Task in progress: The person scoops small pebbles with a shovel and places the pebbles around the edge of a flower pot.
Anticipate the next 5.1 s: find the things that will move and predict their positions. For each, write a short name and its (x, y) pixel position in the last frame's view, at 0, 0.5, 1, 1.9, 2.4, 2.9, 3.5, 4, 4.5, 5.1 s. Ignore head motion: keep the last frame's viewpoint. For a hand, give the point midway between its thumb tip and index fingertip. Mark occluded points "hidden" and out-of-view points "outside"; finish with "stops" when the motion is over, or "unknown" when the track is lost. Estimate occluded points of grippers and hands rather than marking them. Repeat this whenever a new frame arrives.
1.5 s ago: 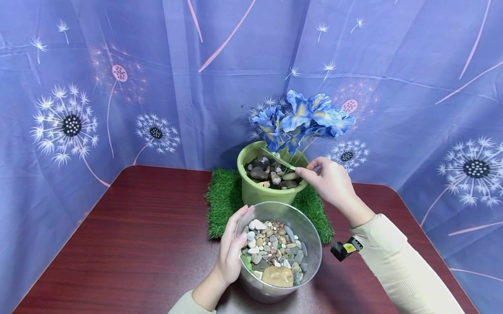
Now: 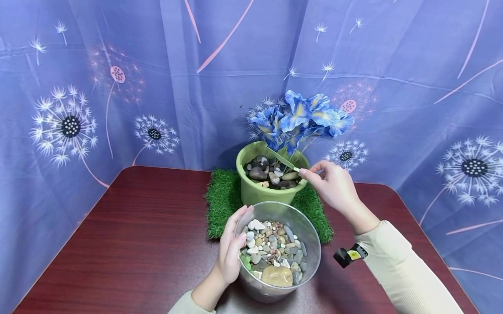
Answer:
light green trowel with wooden handle: (287, 160) (290, 163) (290, 168) (293, 182) (293, 192) (292, 198) (288, 209) (287, 216) (288, 221) (290, 225)
right hand: (308, 173) (312, 176) (315, 182) (318, 193) (319, 202) (319, 206) (316, 215) (315, 222) (315, 225) (323, 225)

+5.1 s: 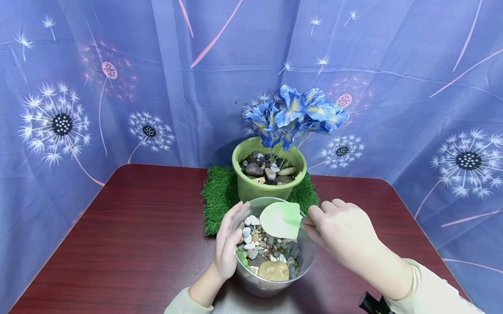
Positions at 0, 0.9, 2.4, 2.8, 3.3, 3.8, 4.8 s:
light green trowel with wooden handle: (285, 221) (292, 230) (292, 233) (290, 231) (292, 234) (287, 235) (281, 239)
right hand: (318, 220) (323, 224) (321, 226) (315, 225) (316, 231) (314, 230) (307, 239)

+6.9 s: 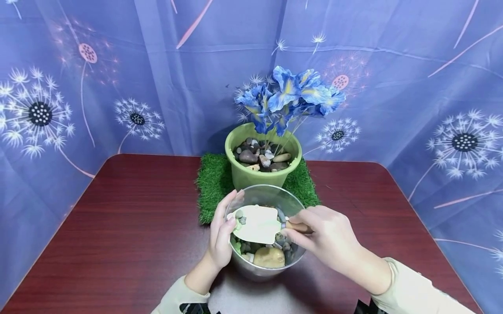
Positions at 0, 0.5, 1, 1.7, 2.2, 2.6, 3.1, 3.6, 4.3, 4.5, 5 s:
light green trowel with wooden handle: (263, 224) (264, 218) (265, 214) (269, 207) (272, 195) (273, 185) (275, 176) (274, 169) (270, 158) (268, 157) (266, 154)
scoop of small pebbles: (238, 220) (239, 211) (241, 207) (246, 198) (249, 186) (250, 176) (253, 168) (252, 160) (249, 150) (248, 149) (247, 145)
right hand: (289, 227) (292, 224) (293, 222) (297, 215) (299, 204) (300, 193) (301, 182) (299, 175) (294, 165) (292, 163) (289, 161)

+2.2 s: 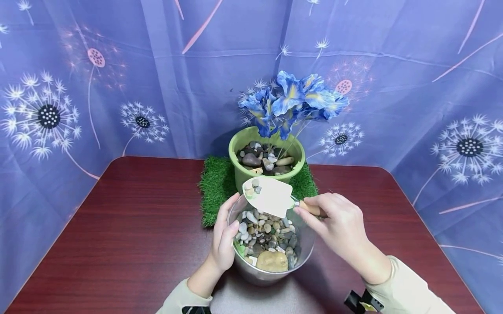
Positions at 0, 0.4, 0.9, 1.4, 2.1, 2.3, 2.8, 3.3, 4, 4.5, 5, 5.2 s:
light green trowel with wooden handle: (275, 198) (277, 188) (278, 179) (277, 172) (274, 161) (272, 160) (270, 157) (266, 147) (276, 147) (280, 153) (282, 160) (284, 160)
scoop of small pebbles: (252, 188) (254, 179) (256, 171) (256, 163) (253, 153) (252, 152) (250, 148) hidden hidden hidden hidden hidden
right hand: (303, 207) (303, 196) (304, 185) (302, 179) (298, 168) (295, 166) (292, 164) (289, 157) (299, 159) (303, 166) (304, 175) (307, 178)

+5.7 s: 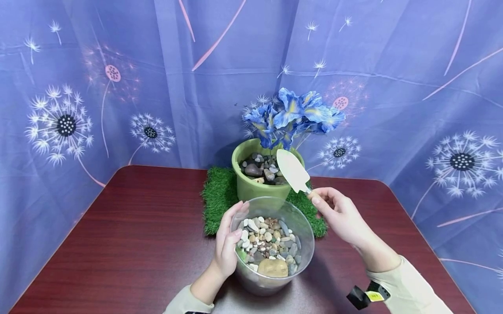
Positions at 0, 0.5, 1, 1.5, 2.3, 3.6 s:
light green trowel with wooden handle: (295, 174) (299, 184) (306, 191) (315, 199) (318, 215) (317, 231)
left hand: (242, 217) (243, 217) (242, 217) (245, 217) (249, 207) (249, 207)
right hand: (313, 198) (315, 209) (318, 218) (326, 228) (327, 244) (329, 254)

